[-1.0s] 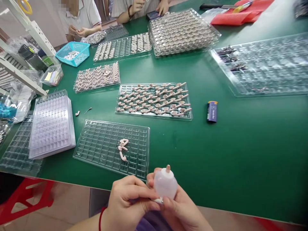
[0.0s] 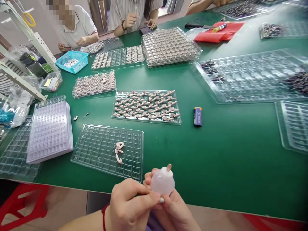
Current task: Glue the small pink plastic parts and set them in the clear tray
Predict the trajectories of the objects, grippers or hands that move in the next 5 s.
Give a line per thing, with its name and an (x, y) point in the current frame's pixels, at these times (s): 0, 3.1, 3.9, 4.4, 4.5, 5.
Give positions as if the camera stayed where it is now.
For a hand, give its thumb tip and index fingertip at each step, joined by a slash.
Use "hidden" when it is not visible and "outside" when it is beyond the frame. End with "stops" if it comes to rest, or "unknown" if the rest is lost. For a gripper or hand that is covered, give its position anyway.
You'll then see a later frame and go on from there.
translucent glue bottle: (163, 182) hidden hidden hidden (170, 180) (163, 184)
pink earbud shell: (118, 144) (128, 172) (128, 171) (134, 178) (142, 185) (155, 199)
left hand: (154, 202)/(164, 198) (126, 178)/(130, 174) (126, 177)/(130, 173) (132, 182)/(136, 177) (141, 190)/(144, 185) (157, 205)/(158, 199)

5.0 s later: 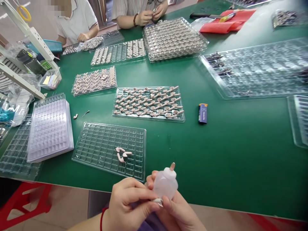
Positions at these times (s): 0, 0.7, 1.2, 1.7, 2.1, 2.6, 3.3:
translucent glue bottle: (166, 184) (172, 185) (173, 183) (176, 178) (175, 179) (173, 177) (235, 166)
pink earbud shell: (157, 201) (165, 202) (166, 200) (163, 192) (161, 190) (165, 190) (120, 89)
left hand: (159, 207)/(160, 200) (163, 207)/(169, 200) (164, 207)/(171, 199) (168, 201)/(167, 193) (166, 198)/(164, 190) (161, 199)/(171, 191) (123, 88)/(121, 90)
right hand: (164, 196)/(153, 180) (170, 196)/(156, 178) (169, 193)/(158, 178) (171, 188)/(161, 174) (168, 189)/(161, 175) (167, 185)/(159, 171) (218, 162)/(215, 157)

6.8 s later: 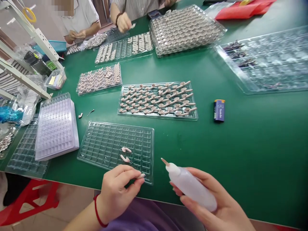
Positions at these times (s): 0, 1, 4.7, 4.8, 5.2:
translucent glue bottle: (192, 188) (179, 182) hidden hidden hidden
pink earbud shell: (141, 176) (175, 201) hidden hidden hidden
pink earbud shell: (126, 150) (126, 150) (137, 172) stops
left hand: (140, 178)/(142, 176) (172, 206)/(180, 202) (133, 175)/(137, 174) stops
right hand: (177, 189)/(179, 173) (178, 194)/(162, 179) unknown

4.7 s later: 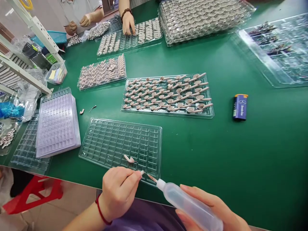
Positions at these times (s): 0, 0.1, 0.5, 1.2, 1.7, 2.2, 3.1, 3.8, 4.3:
translucent glue bottle: hidden hidden hidden (188, 186) (182, 187) (184, 186) (248, 181) (249, 181) (244, 182)
pink earbud shell: (141, 173) (142, 173) (142, 172) (167, 197) (178, 209) (183, 209) (154, 143) (154, 128) (155, 128)
left hand: (137, 176)/(142, 175) (137, 175)/(142, 175) (136, 175)/(142, 175) (173, 203)/(172, 196) (187, 218)/(184, 208) (179, 211)/(188, 210) (152, 144)/(155, 141) (146, 129)/(152, 129) (131, 162)/(128, 160)

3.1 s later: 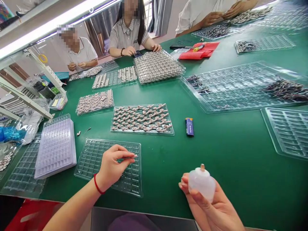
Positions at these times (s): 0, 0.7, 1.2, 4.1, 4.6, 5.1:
pink earbud shell: (134, 157) (137, 146) stops
pink earbud shell: (118, 172) (118, 172) (119, 173) (129, 176) (129, 176) (131, 178)
left hand: (134, 158)/(136, 156) (132, 147)/(137, 147) (122, 177)/(119, 175) (131, 178)/(131, 185) (131, 178)/(131, 184) (134, 181)/(134, 185)
right hand: (192, 185)/(196, 170) (191, 184)/(193, 172) (189, 187)/(193, 175) unknown

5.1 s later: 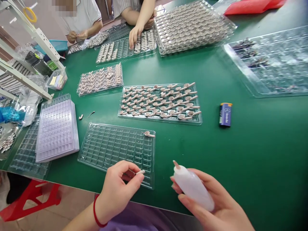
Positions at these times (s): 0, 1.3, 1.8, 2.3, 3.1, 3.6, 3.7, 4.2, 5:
translucent glue bottle: hidden (174, 179) (217, 170) (262, 161) stops
pink earbud shell: (141, 173) (178, 206) (147, 150) (151, 145) (139, 141) hidden hidden hidden (141, 146)
small dark wired component: (92, 113) (92, 113) (92, 113) (92, 113) (92, 113) (92, 113) (92, 117) (102, 121) (108, 173)
left hand: (143, 175)/(142, 178) (177, 207)/(178, 206) (146, 151)/(151, 151) (147, 142)/(151, 145) (87, 148)/(88, 141) (83, 115)/(82, 111) (84, 117)/(83, 112) (93, 132)/(92, 131) (102, 181)/(111, 189)

